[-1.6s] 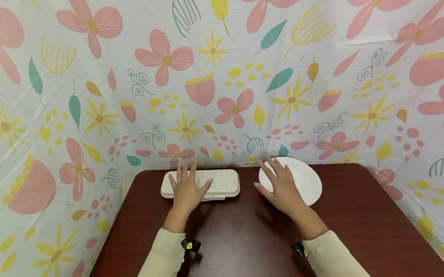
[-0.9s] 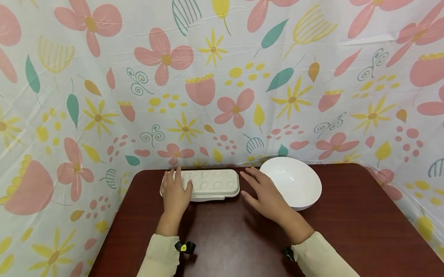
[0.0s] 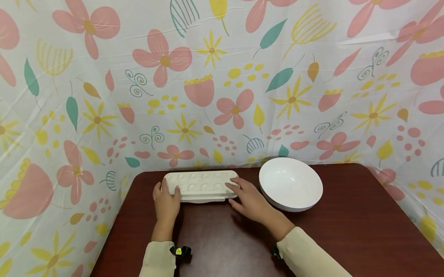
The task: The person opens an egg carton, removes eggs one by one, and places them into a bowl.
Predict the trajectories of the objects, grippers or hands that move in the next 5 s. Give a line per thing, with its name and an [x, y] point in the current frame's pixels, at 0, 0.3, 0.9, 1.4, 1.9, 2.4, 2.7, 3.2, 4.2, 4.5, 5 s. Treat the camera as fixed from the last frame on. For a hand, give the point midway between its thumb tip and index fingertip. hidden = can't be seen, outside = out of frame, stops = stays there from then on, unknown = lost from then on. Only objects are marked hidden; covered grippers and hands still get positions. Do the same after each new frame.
right hand: [234, 193] [229, 193] [218, 195] [218, 192] [217, 192] [216, 189] [212, 186] stops

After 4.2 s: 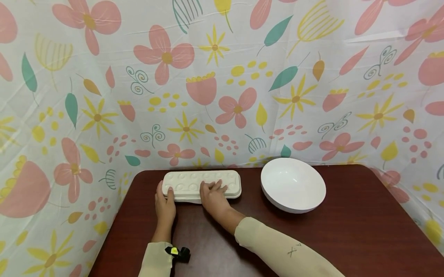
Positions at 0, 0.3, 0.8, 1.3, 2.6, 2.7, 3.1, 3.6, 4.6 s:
right hand: [212, 187] [213, 187] [212, 187] [212, 187] [214, 189] [213, 189] [213, 193] [202, 194] [195, 194]

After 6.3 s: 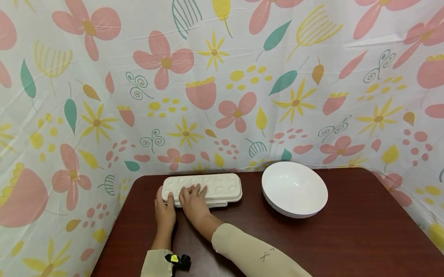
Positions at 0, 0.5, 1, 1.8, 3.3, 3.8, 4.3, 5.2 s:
right hand: [191, 195] [191, 195] [191, 198] [194, 200] [240, 189] [247, 192] stops

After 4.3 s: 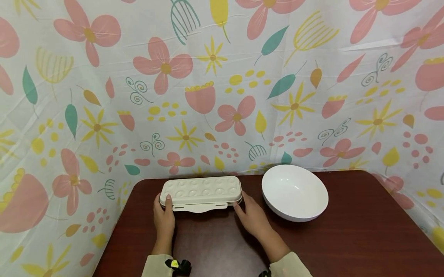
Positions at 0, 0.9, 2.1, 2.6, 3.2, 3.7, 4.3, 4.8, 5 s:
right hand: [246, 197] [246, 195] [246, 186] [247, 181] [244, 177] stops

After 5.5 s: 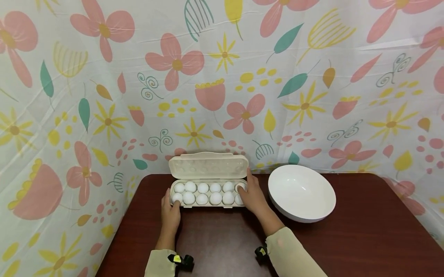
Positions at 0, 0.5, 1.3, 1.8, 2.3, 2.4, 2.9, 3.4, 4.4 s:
white egg: [177, 199] [177, 199] [177, 199] [177, 199] [177, 198] [177, 197] [177, 191] [185, 187] [215, 188]
left hand: [180, 194] [181, 194] [185, 194] [185, 195] [185, 195] [185, 194] [186, 189] [193, 185] [222, 185]
right hand: [251, 177] [252, 176] [253, 177] [254, 186] [256, 192] [256, 192] [258, 190] [258, 190] [252, 194]

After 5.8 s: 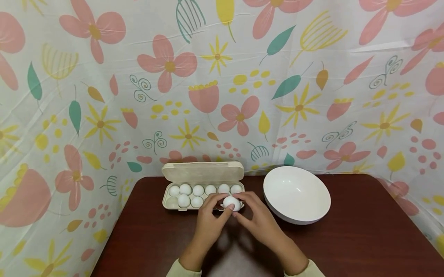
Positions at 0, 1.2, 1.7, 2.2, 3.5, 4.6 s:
white egg: [231, 203] [248, 195] [256, 190] [263, 187] [279, 195] [285, 200]
left hand: [238, 201] [218, 191] [206, 189] [197, 190] [192, 196] [192, 197]
right hand: [240, 206] [255, 196] [264, 191] [272, 188] [284, 195] [283, 200]

